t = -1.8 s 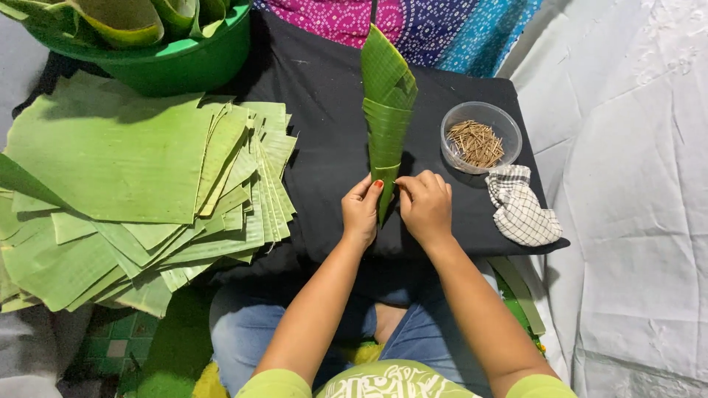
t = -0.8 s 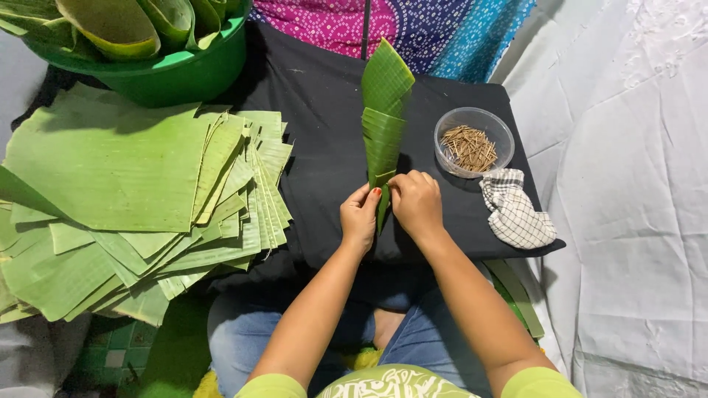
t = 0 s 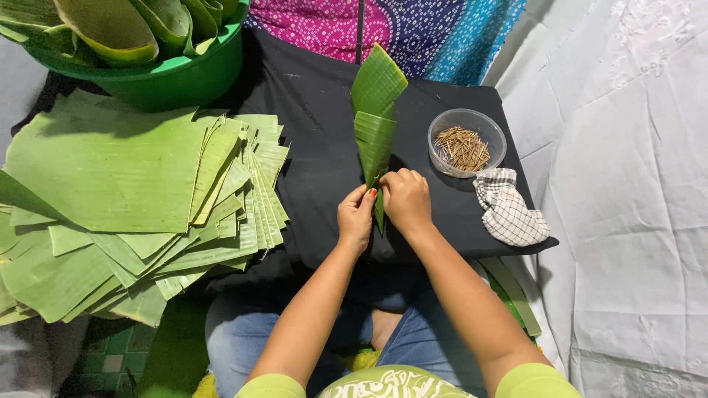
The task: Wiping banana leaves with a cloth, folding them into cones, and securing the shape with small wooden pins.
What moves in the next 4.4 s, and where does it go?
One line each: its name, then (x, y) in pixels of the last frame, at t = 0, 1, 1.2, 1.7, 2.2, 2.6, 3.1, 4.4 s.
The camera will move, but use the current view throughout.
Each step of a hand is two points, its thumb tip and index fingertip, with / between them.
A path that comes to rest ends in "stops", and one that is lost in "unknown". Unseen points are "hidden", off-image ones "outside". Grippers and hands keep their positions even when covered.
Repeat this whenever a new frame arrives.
rolled banana leaf cone: (376, 130) (375, 134) (382, 134) (395, 131) (396, 133) (394, 131) (387, 139) (376, 128)
left hand: (372, 190)/(373, 183) (368, 189)/(371, 183) (365, 192)/(369, 184) (369, 200)/(369, 180) (372, 204)/(371, 184) (371, 202)/(369, 184) (368, 204)/(371, 190) (365, 201)/(360, 182)
right hand: (386, 184)/(383, 184) (386, 188)/(384, 188) (389, 193)/(387, 192) (389, 198)/(387, 198) (384, 200)/(384, 201) (383, 201)/(383, 201) (396, 205)/(391, 203) (385, 199)/(381, 199)

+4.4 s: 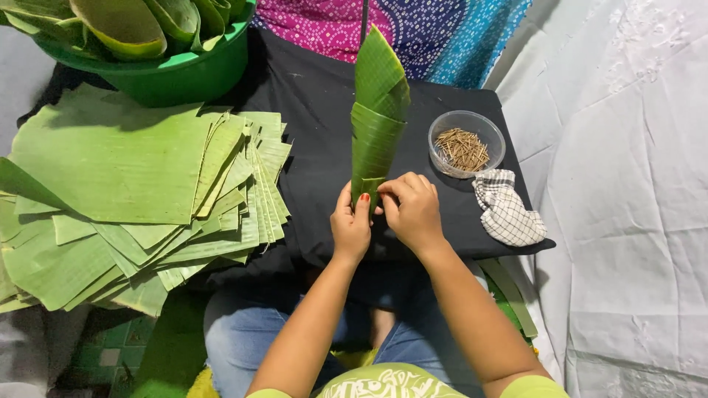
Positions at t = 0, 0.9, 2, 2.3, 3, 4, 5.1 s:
rolled banana leaf cone: (377, 124) (387, 130) (393, 134) (394, 133) (388, 128) (385, 131) (400, 152)
left hand: (365, 194)/(360, 177) (361, 195)/(364, 178) (366, 199)/(368, 182) (366, 200)/(371, 182) (365, 196)/(372, 180) (370, 197)/(373, 179) (404, 226)/(393, 207)
right hand: (385, 193)/(380, 193) (385, 199)/(380, 197) (381, 199)/(377, 198) (380, 199)/(377, 197) (381, 196)/(379, 194) (390, 189)/(393, 193) (365, 207)/(374, 186)

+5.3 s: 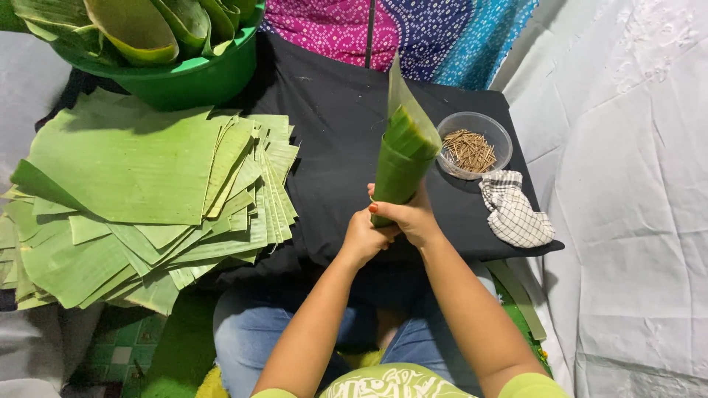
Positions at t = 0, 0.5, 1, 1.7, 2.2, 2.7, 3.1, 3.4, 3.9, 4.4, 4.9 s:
rolled banana leaf cone: (404, 151) (387, 201) (338, 184) (223, 44) outside outside outside outside outside outside outside
yellow-tipped banana leaf cone: (133, 31) (133, 31) (133, 31) (133, 31) (144, 6) (138, 13) (110, 1) (98, 3) (94, 0) (100, 2) (107, 6)
left hand: (402, 229)/(395, 224) (384, 211)/(392, 197) (363, 185)/(367, 168) (268, 152)/(231, 127) (188, 90)/(201, 62) (199, 83)/(174, 63) (164, 61)/(160, 67) (150, 61)/(148, 64) (145, 58)/(144, 62) (153, 66)/(149, 60) (163, 67)/(159, 66)
right hand: (367, 209)/(384, 178) (368, 215)/(385, 178) (350, 207)/(365, 165) (249, 140)/(264, 79) (211, 44)/(234, 10) (211, 17)/outside (188, 40)/(219, 11) (199, 47)/(213, 18) (187, 52)/(194, 29) (178, 42)/outside (205, 72)/(216, 55)

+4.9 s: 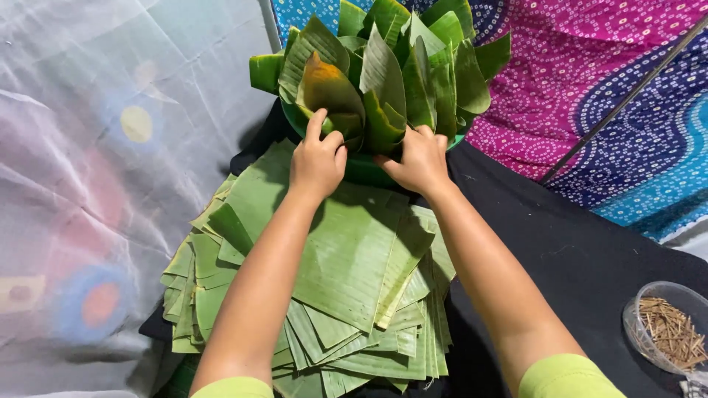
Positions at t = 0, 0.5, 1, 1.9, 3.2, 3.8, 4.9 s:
rolled banana leaf cone: (383, 97) (367, 85) (373, 87) (381, 121) stops
yellow-tipped banana leaf cone: (331, 99) (337, 100) (337, 105) (337, 127) stops
flat banana leaf sheet: (330, 238) (330, 238) (330, 238) (312, 241) (344, 289) (535, 368) (567, 360)
clear plastic tub of wooden pins: (668, 329) (668, 329) (668, 329) (668, 329) (668, 329) (668, 329) (684, 315)
left hand: (341, 146)/(339, 145) (350, 152)/(350, 149) (356, 158)/(353, 124) (250, 228)/(229, 209) (233, 249)/(228, 241) (427, 351)/(425, 336) (469, 370)/(467, 332)
right hand: (377, 158)/(393, 144) (382, 158)/(399, 140) (384, 154)/(382, 120) (377, 255)/(377, 231) (443, 305)/(464, 274) outside/(663, 394) (671, 362)/(671, 349)

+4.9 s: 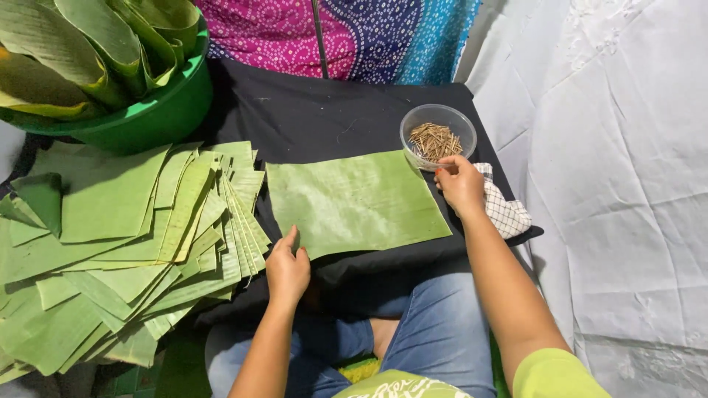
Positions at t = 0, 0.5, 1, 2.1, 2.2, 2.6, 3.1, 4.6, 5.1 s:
white checkered cloth: (503, 210) (487, 205) (461, 180) (352, 213) (319, 232) (424, 192) (302, 199) (401, 199) (317, 242)
left hand: (301, 252)/(295, 226) (299, 254)/(290, 235) (294, 260)/(298, 252) (299, 263)/(298, 245) (298, 263)/(297, 247) (295, 265)/(294, 241) (298, 266)/(296, 242) (291, 271)/(290, 246) (291, 266)/(292, 262)
right hand: (442, 173)/(439, 165) (456, 184)/(463, 157) (461, 199)/(451, 183) (347, 221)/(335, 214) (306, 246)/(297, 236) (409, 202)/(402, 188) (298, 213)/(286, 201) (392, 208)/(385, 196) (315, 257)/(303, 246)

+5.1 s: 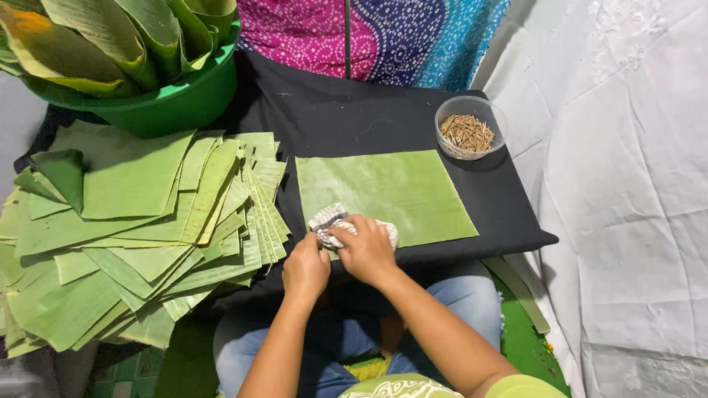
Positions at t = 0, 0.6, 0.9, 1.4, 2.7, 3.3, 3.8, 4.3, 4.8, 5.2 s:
white checkered cloth: (350, 229) (507, 196) (516, 202) (516, 202) (516, 202) (499, 195) (439, 178) (355, 216) (448, 192) (416, 214)
left hand: (318, 253)/(318, 249) (321, 251)/(322, 252) (317, 251)/(327, 240) (327, 240)/(334, 235) (315, 181)/(306, 171) (318, 246)/(321, 226) (313, 235)/(313, 215) (313, 237)/(309, 210) (316, 238)/(316, 220) (318, 237)/(318, 220)
right hand: (342, 245)/(331, 234) (494, 203)/(491, 189) (486, 210)/(466, 206) (477, 244)/(463, 207) (456, 203)/(453, 186) (495, 211)/(500, 192) (448, 204)/(440, 186) (356, 234)/(340, 221) (442, 202)/(438, 190) (416, 231)/(403, 218)

